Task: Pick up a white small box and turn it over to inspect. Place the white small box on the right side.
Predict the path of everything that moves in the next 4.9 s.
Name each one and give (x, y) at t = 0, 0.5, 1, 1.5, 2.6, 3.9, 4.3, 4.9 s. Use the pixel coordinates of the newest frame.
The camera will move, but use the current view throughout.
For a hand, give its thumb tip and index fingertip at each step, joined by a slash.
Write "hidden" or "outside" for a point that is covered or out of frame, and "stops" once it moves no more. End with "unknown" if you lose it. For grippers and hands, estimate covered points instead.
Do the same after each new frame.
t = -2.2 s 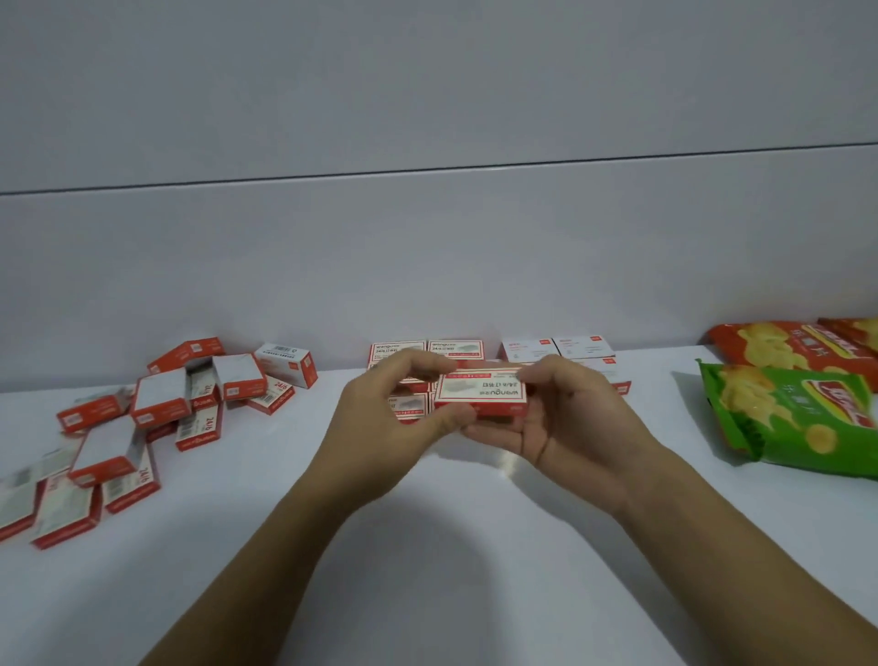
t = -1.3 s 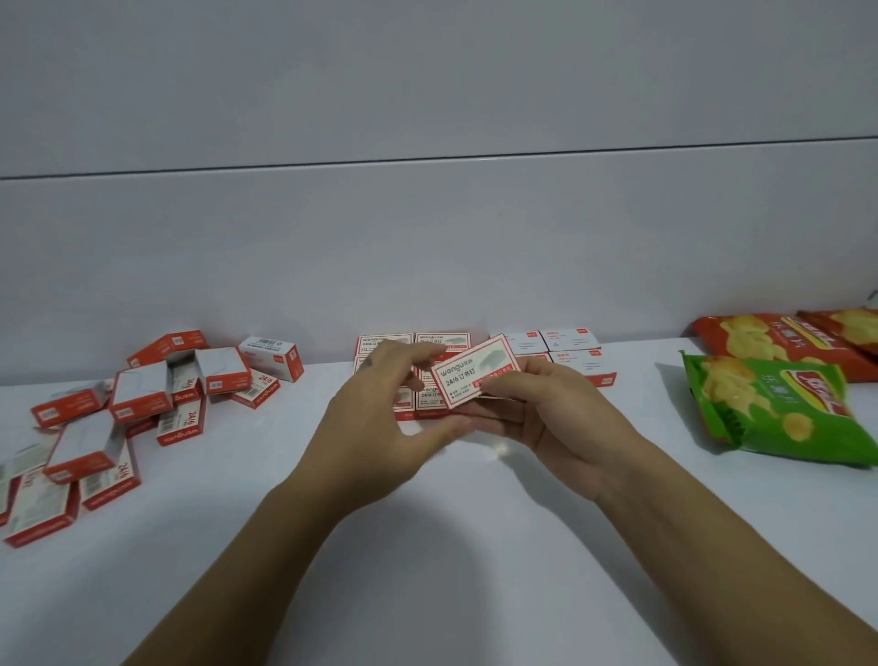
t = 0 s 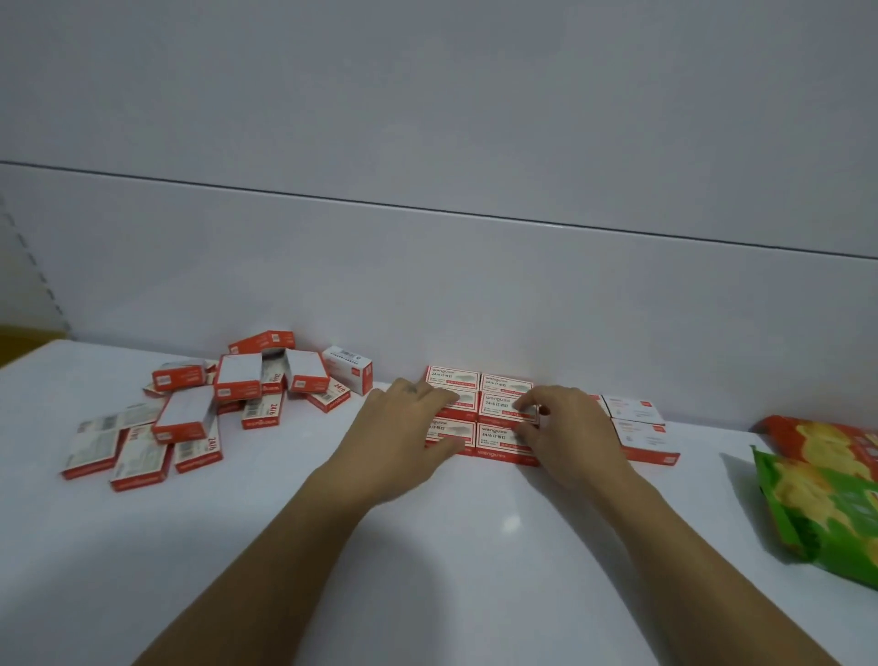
small white box with red sides: (237, 376) (237, 376) (237, 376) (237, 376) (259, 381) (391, 391) (400, 398) (373, 424)
left hand: (470, 428)/(462, 381) (473, 428)/(465, 385) (427, 404)/(417, 365) (197, 424)/(179, 371) (215, 410)/(214, 358) (363, 371)/(382, 392) (378, 388)/(392, 391) (380, 390)/(386, 383)
right hand: (516, 419)/(515, 399) (511, 407)/(506, 396) (459, 413)/(468, 364) (265, 407)/(276, 351) (251, 401)/(265, 355) (399, 407)/(412, 351) (415, 395)/(412, 373) (390, 405)/(385, 404)

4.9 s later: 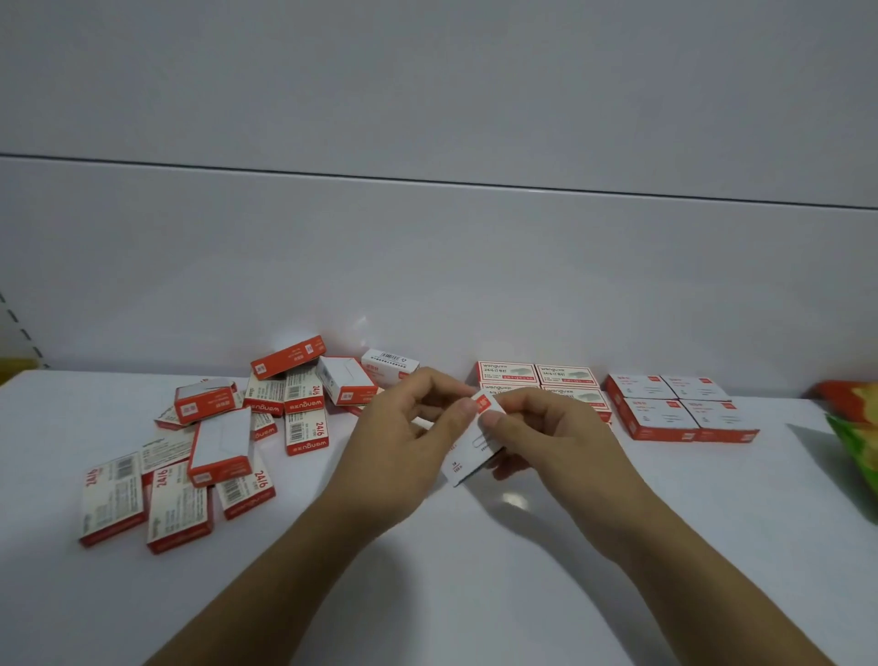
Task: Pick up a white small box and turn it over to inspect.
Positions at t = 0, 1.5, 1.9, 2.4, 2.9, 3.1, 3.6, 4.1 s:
small white box with red sides: (469, 438) (669, 455) (669, 453) (668, 447) (688, 454) stops
left hand: (474, 397)/(480, 389) (629, 476)/(612, 426) (609, 496)/(594, 448) (604, 497)/(589, 452) (505, 457)/(490, 405) (396, 452)/(384, 398) (243, 454)/(187, 416) (247, 450)/(207, 427)
right hand: (483, 414)/(473, 412) (671, 463)/(658, 418) (654, 441)/(664, 443) (663, 459)/(666, 444) (526, 448)/(535, 375) (426, 458)/(430, 381) (308, 487)/(317, 410) (327, 484)/(335, 404)

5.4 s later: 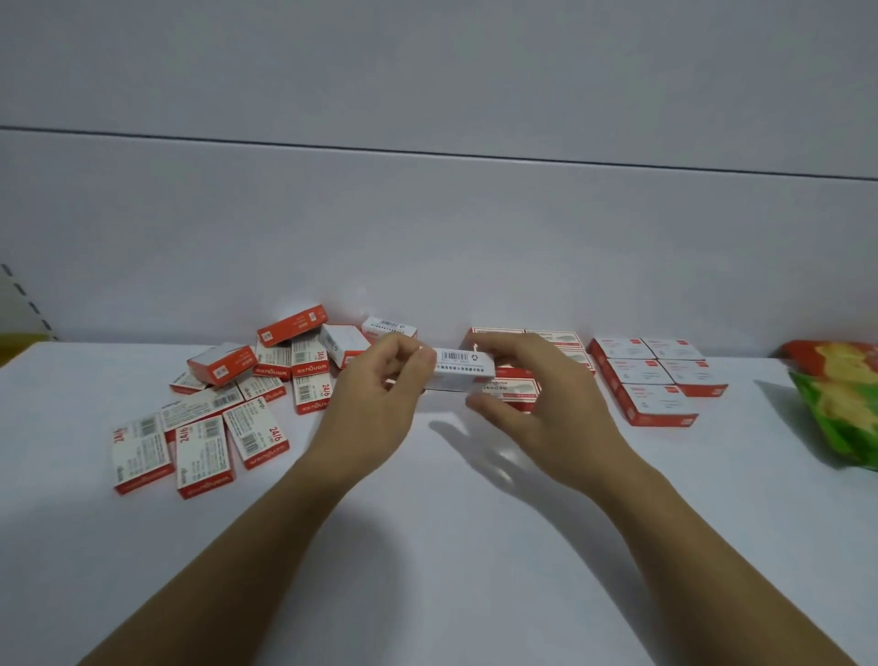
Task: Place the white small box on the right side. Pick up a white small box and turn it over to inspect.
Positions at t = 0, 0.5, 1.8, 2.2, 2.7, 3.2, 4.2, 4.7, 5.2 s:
small white box with red sides: (460, 369) (471, 376) (712, 398) (719, 410) stops
small white and red staple box: (203, 456) (203, 456) (203, 456) (203, 456) (203, 456) (203, 456) (203, 456) (197, 468) (194, 437)
left hand: (428, 347)/(436, 366) (439, 358)/(447, 363) (558, 427)/(550, 396) (585, 452)/(576, 416) (583, 461)/(576, 420) (525, 417)/(517, 376) (237, 467)/(209, 441) (223, 467)/(158, 443) (219, 450)/(161, 419)
right hand: (472, 397)/(473, 339) (491, 375)/(485, 363) (723, 413)/(712, 373) (704, 419)/(696, 407) (700, 417)/(689, 395) (554, 398)/(562, 326) (310, 445)/(300, 378) (292, 466)/(281, 401) (306, 446)/(297, 384)

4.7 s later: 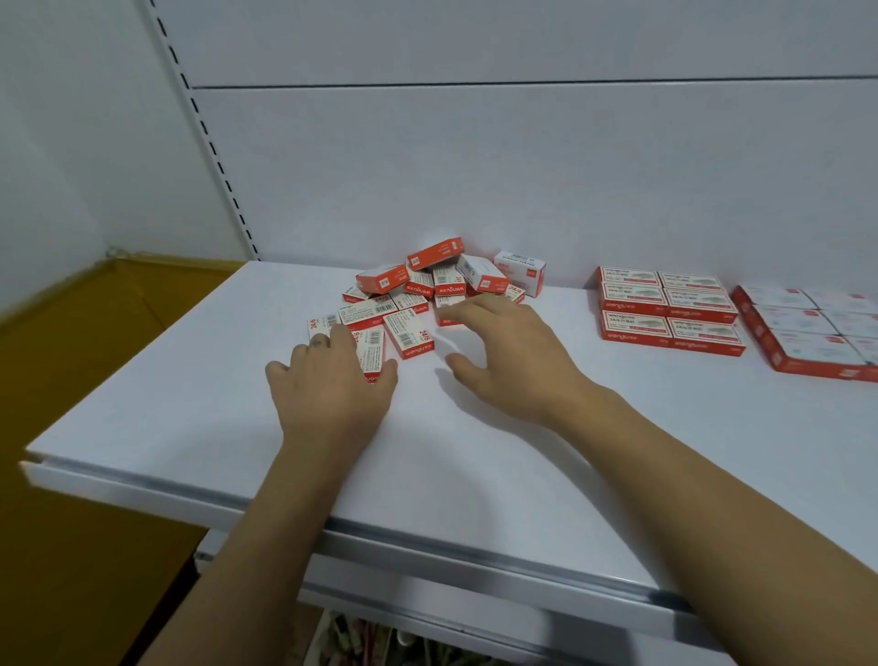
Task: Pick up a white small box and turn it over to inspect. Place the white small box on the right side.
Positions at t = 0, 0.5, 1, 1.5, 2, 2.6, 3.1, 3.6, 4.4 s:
small white and red staple box: (368, 352) (372, 323) (502, 281) (583, 294) (579, 295) (574, 291) (582, 327) (601, 304) (640, 312)
left hand: (388, 352)/(342, 330) (390, 334)/(351, 306) (498, 305)/(483, 254) (561, 313)/(566, 270) (564, 316)/(563, 267) (547, 280)/(549, 284) (556, 287)/(558, 302) (581, 328)/(580, 267) (579, 341)/(572, 272)
right hand: (445, 351)/(437, 302) (456, 339)/(449, 290) (522, 308)/(520, 244) (584, 328)/(605, 240) (588, 318)/(592, 272) (616, 265)/(587, 312) (580, 306)/(577, 303) (609, 304)/(595, 282) (637, 331)/(640, 289)

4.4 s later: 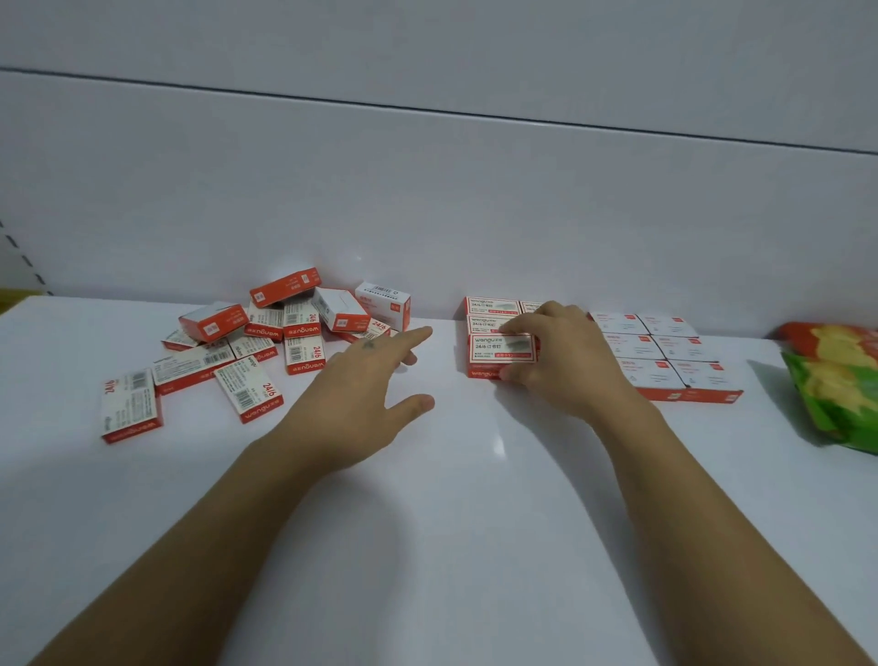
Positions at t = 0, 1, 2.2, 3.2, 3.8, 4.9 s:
small white and red staple box: (305, 353) hidden (427, 325) (441, 331) (430, 336) (446, 349)
left hand: (437, 389)/(428, 313) (361, 342)/(350, 305) (418, 350)/(414, 308) (428, 363)/(410, 298) (406, 351)/(409, 299) (433, 370)/(427, 315)
right hand: (499, 367)/(501, 324) (443, 369)/(448, 319) (433, 368)/(443, 289) (462, 321)/(457, 314) (461, 324)/(447, 332) (441, 376)/(438, 322)

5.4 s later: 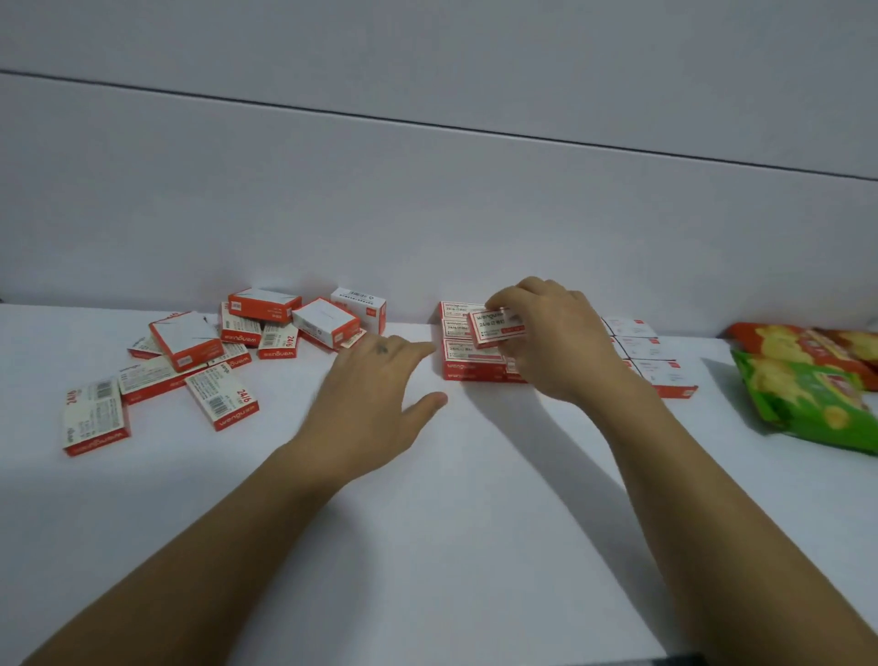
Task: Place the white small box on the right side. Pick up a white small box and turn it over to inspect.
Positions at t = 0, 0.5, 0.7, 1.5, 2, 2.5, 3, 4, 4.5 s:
small white and red staple box: (498, 325) (527, 356) (526, 356) (515, 358) (527, 356) (540, 354) stops
small white and red staple box: (221, 395) (221, 395) (221, 395) (221, 395) (221, 395) (221, 395) (212, 394) (434, 352) (423, 355)
left hand: (445, 383)/(436, 331) (436, 401)/(438, 357) (430, 401)/(431, 357) (431, 400)/(432, 358) (391, 377)/(385, 334) (201, 424)/(173, 356) (158, 437)/(129, 371) (420, 389)/(420, 296) (414, 385)/(408, 325)
right hand: (505, 335)/(486, 297) (531, 368)/(518, 332) (528, 367)/(517, 333) (492, 356)/(483, 344) (442, 375)/(444, 328) (252, 417)/(256, 352) (178, 423)/(239, 379) (456, 378)/(441, 325) (444, 376)/(433, 314)

